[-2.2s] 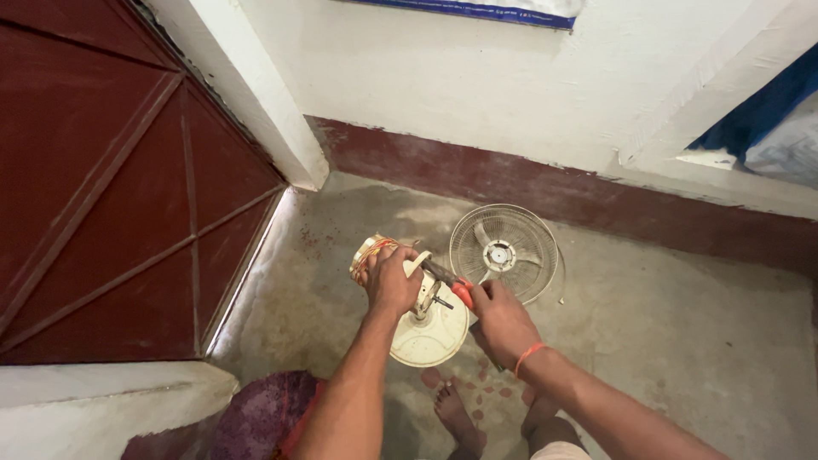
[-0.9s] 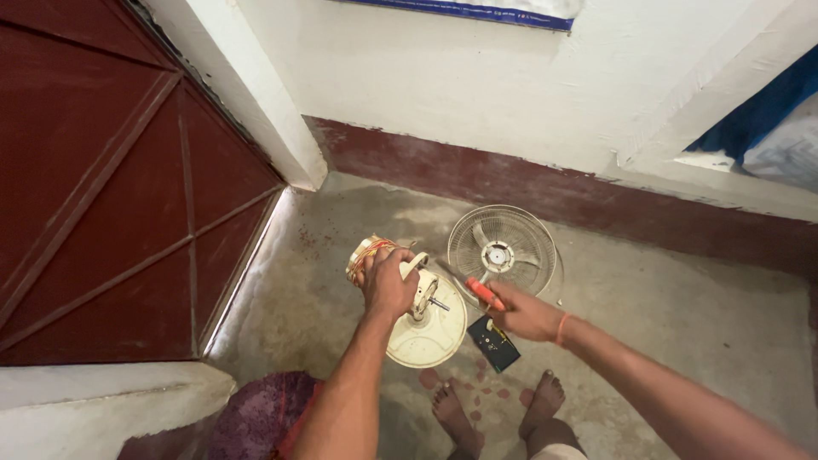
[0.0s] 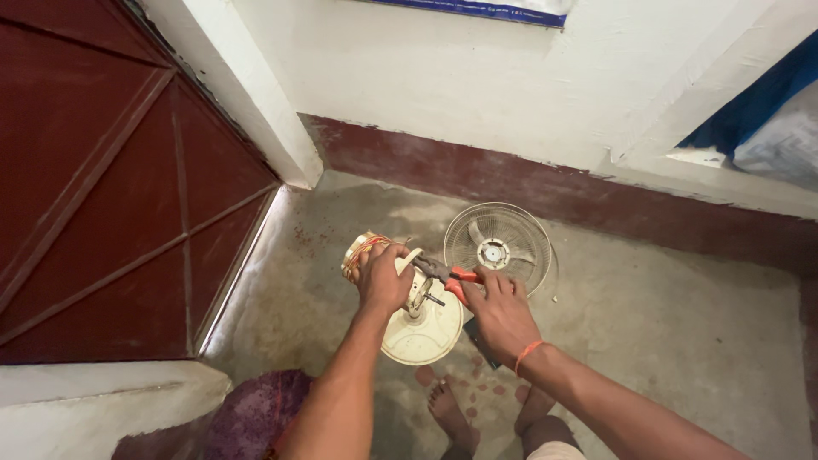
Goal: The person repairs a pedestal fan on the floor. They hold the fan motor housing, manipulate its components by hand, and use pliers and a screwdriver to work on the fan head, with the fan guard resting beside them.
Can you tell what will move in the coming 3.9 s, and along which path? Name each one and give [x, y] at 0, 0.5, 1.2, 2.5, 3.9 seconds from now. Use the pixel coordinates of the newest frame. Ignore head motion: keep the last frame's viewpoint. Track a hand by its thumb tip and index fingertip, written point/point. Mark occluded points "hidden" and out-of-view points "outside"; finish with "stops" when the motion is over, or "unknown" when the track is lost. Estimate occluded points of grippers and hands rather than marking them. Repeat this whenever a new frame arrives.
right hand: [484, 313]/[466, 280] [474, 307]/[467, 279] [476, 303]/[462, 295] [475, 297]/[475, 276] [459, 314]/[450, 310]

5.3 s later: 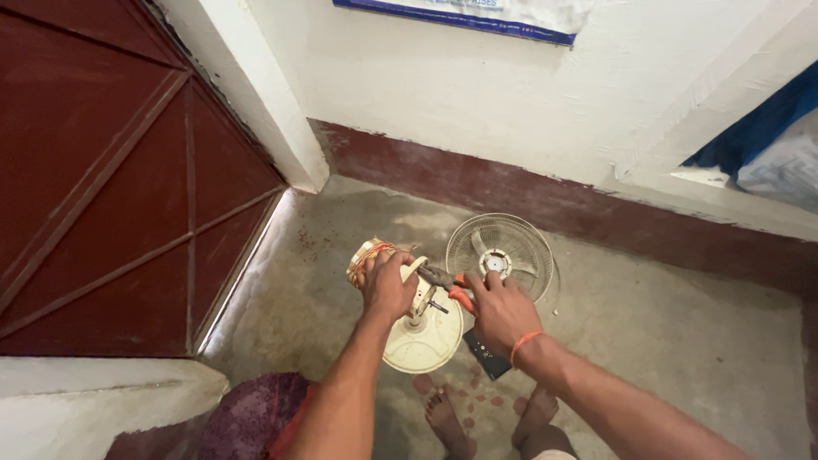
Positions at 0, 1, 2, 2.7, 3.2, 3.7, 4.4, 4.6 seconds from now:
red-handled pliers: [459, 289] [471, 303] [459, 284] [461, 283] [462, 289] [475, 289] [461, 284] [461, 284]
right hand: [475, 308]/[466, 278] [495, 334]/[470, 314] [475, 302]/[472, 285] [478, 303]/[456, 265] [492, 318]/[465, 308] [497, 318]/[485, 298] [475, 302]/[468, 285] [478, 304]/[468, 285]

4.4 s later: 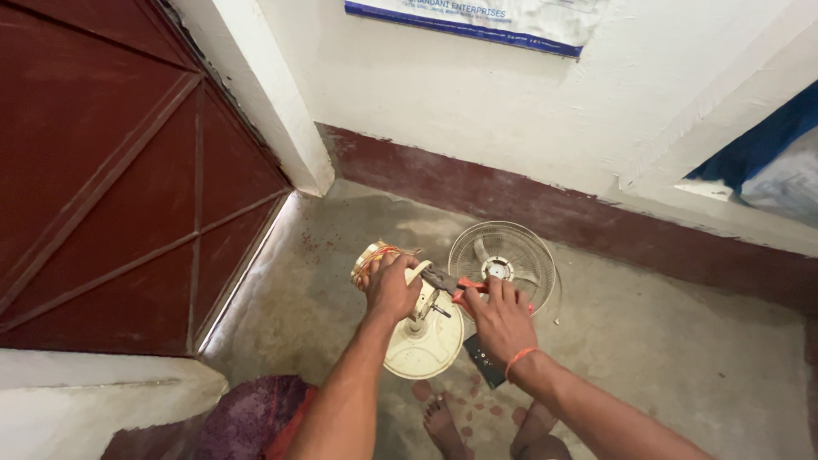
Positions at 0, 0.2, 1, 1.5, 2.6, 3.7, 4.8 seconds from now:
right hand: [476, 309]/[470, 292] [480, 311]/[471, 291] [469, 310]/[474, 290] [488, 324]/[470, 309] [475, 302]/[472, 287] [471, 301]/[481, 287] [477, 311]/[478, 285]

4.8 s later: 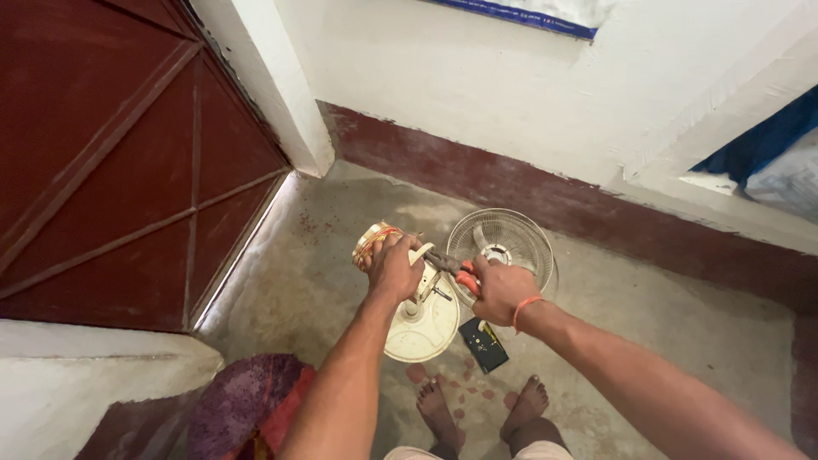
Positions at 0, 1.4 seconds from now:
right hand: [476, 296]/[478, 270] [495, 283]/[484, 271]

